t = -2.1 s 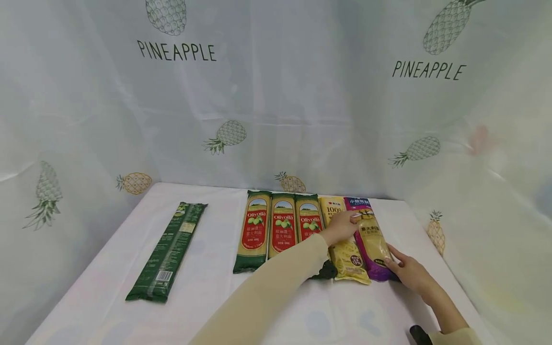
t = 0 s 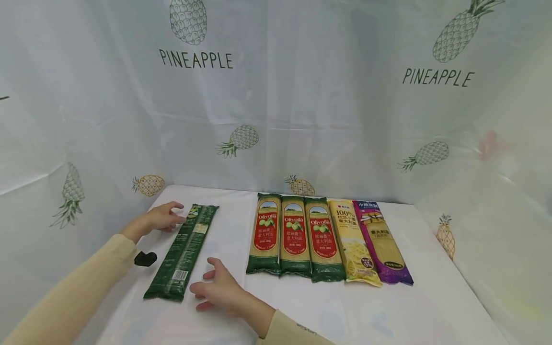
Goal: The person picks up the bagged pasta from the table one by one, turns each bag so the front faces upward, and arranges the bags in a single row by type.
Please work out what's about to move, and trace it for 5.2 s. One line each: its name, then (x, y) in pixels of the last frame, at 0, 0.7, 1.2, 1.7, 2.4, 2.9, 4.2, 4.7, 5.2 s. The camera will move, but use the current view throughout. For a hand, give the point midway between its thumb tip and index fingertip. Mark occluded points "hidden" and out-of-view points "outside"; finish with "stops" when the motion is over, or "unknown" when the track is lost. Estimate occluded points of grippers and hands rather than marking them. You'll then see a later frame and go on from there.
green Olivoila spaghetti bag: (184, 251) (185, 251) (194, 247) (230, 237) (277, 239) (283, 238) (283, 233) (290, 226) (291, 226)
left hand: (181, 216) (188, 217) (196, 212) (231, 196) (276, 197) (283, 202) (287, 196) (290, 189) (287, 190)
right hand: (195, 277) (184, 279) (199, 271) (237, 260) (288, 261) (291, 260) (285, 257) (294, 254) (291, 257)

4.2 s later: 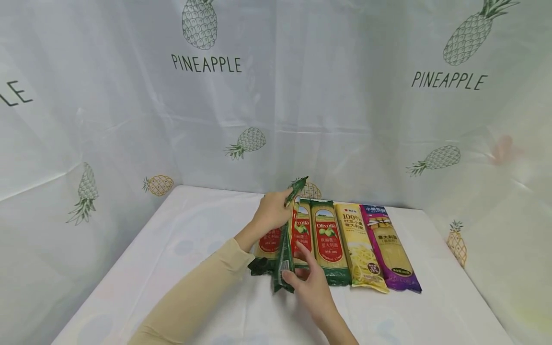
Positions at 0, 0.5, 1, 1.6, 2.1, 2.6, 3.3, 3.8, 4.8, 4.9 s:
green Olivoila spaghetti bag: (287, 235) (294, 228) (295, 229) (294, 226) (291, 226) (288, 227) (283, 230) (269, 229) (240, 230) (240, 231)
left hand: (292, 198) (296, 192) (292, 193) (294, 194) (291, 190) (285, 189) (281, 193) (266, 194) (240, 202) (240, 204)
right hand: (289, 259) (299, 257) (296, 259) (298, 257) (299, 252) (301, 251) (294, 251) (278, 247) (245, 250) (244, 250)

